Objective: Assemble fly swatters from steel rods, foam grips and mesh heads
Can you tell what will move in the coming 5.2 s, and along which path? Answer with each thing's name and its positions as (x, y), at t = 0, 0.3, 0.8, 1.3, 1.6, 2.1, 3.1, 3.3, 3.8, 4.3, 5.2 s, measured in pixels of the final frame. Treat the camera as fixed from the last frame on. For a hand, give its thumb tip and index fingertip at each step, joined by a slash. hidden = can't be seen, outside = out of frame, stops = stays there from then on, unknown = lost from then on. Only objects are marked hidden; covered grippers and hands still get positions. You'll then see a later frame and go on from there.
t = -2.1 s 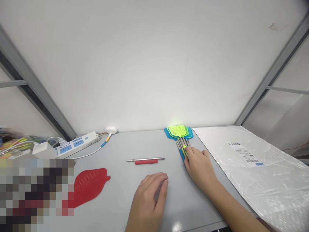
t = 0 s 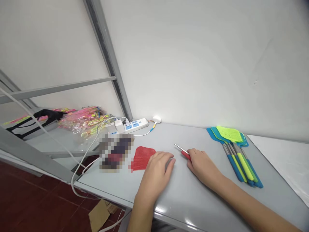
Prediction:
telescopic steel rod: (185, 152) (185, 154) (198, 155) (224, 151) (233, 143) (215, 151) (196, 152) (197, 155) (207, 162) (197, 160) (160, 165)
red foam grip: (188, 156) (187, 159) (185, 162) (199, 170) (201, 173) (199, 175) hidden hidden hidden hidden (174, 177)
left hand: (173, 160)/(177, 159) (179, 162)/(179, 156) (178, 161)/(179, 167) (198, 179)/(194, 187) (199, 181)/(195, 188) (197, 181)/(195, 186) (206, 150)/(211, 162) (206, 153)/(210, 167) (212, 161)/(221, 176) (204, 161)/(213, 168) (141, 143)/(150, 152)
right hand: (191, 157)/(188, 159) (190, 160)/(186, 161) (196, 157)/(191, 156) (213, 143)/(206, 150) (226, 132)/(225, 137) (203, 147)/(199, 153) (188, 169)/(189, 175) (186, 173)/(186, 175) unknown

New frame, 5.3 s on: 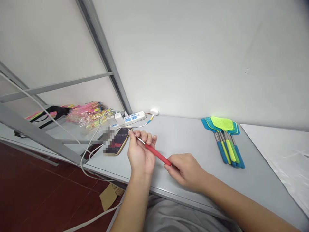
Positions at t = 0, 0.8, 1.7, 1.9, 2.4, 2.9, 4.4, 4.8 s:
telescopic steel rod: (147, 146) hidden (185, 143) (184, 143) (182, 141) (189, 146) (185, 145) (184, 141)
red foam grip: (159, 155) hidden hidden hidden (185, 149) (194, 148) (190, 148) (194, 148)
red mesh swatter head: (141, 145) (141, 145) (141, 145) (141, 145) (158, 145) (161, 146) (154, 136) (146, 137)
left hand: (133, 129)/(140, 137) (193, 137)/(199, 147) (188, 141)/(193, 154) (185, 142)/(191, 143) (168, 155)/(171, 149) (161, 149)/(161, 141) (151, 138)/(140, 127) (148, 138)/(140, 130)
right hand: (167, 168)/(173, 173) (177, 149)/(172, 150) (173, 153)/(170, 151) (173, 152)/(171, 154) (176, 144)/(175, 150) (189, 146)/(194, 154) (184, 146)/(183, 148) (185, 145)/(180, 140)

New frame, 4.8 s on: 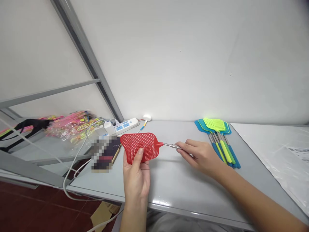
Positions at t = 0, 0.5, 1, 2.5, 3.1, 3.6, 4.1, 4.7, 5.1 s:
telescopic steel rod: (180, 148) (176, 157) (177, 161) (176, 165) (177, 164) (166, 162) (177, 156) (184, 163) (181, 152)
red foam grip: (191, 154) hidden hidden hidden hidden (195, 166) (223, 160) (273, 167) (308, 172)
red mesh swatter head: (140, 147) (133, 149) (135, 149) (137, 150) (139, 151) (109, 154) (104, 151) (66, 146) (81, 136)
left hand: (142, 148)/(133, 140) (134, 150)/(130, 144) (147, 151)/(153, 151) (157, 155)/(166, 157) (163, 158)/(172, 155) (133, 155)/(143, 158) (132, 151)/(142, 148) (109, 146)/(112, 150) (129, 143)/(137, 142)
right hand: (182, 152)/(176, 147) (177, 161)/(172, 156) (174, 163)/(173, 167) (168, 165)/(169, 174) (169, 165)/(159, 163) (169, 166)/(171, 164) (191, 161)/(193, 162) (268, 183)/(278, 184) (264, 167)/(263, 164)

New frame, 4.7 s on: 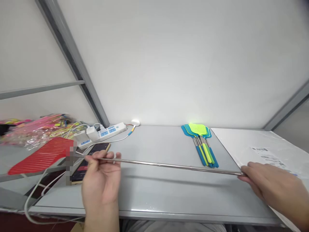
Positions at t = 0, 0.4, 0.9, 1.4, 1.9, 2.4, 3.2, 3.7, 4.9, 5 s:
telescopic steel rod: (171, 166) (169, 157) (173, 161) (183, 164) (195, 169) (195, 176) (172, 171) (175, 172) (213, 133) (208, 138)
red foam grip: (241, 164) (263, 166) hidden hidden hidden hidden hidden (188, 178) (214, 137) (210, 142)
red mesh swatter head: (44, 155) (61, 144) (37, 137) (85, 152) (94, 158) (126, 165) (69, 165) (131, 159) (203, 123) (200, 127)
left hand: (94, 154)/(97, 158) (116, 150)/(125, 148) (124, 150)/(135, 154) (140, 155)/(150, 158) (102, 159)/(113, 151) (139, 165)/(148, 164) (81, 163)/(89, 160) (149, 161)/(161, 163) (184, 173)/(186, 170) (185, 173)/(186, 170)
right hand: (238, 179)/(245, 179) (235, 166)/(235, 162) (247, 172)/(249, 171) (232, 170)/(232, 168) (251, 174)/(248, 172) (226, 188)/(221, 178) unknown

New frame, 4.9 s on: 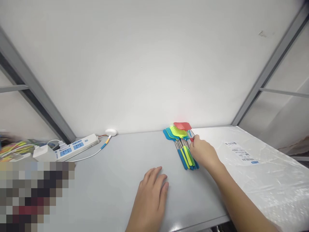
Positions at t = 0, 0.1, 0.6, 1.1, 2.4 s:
telescopic steel rod: (192, 136) (188, 142) (186, 144) (184, 146) (184, 146)
red foam grip: (193, 140) (190, 145) (188, 148) (190, 157) (190, 157)
red mesh swatter head: (182, 126) (180, 131) (180, 132) stops
left hand: (166, 186)/(169, 181) (167, 186)/(169, 182) (167, 188)/(169, 183) (147, 188)/(149, 172) (152, 147)/(151, 139)
right hand: (195, 143)/(194, 143) (193, 145)/(192, 145) (185, 148)/(186, 148) (149, 194)/(149, 171) (151, 196)/(149, 173)

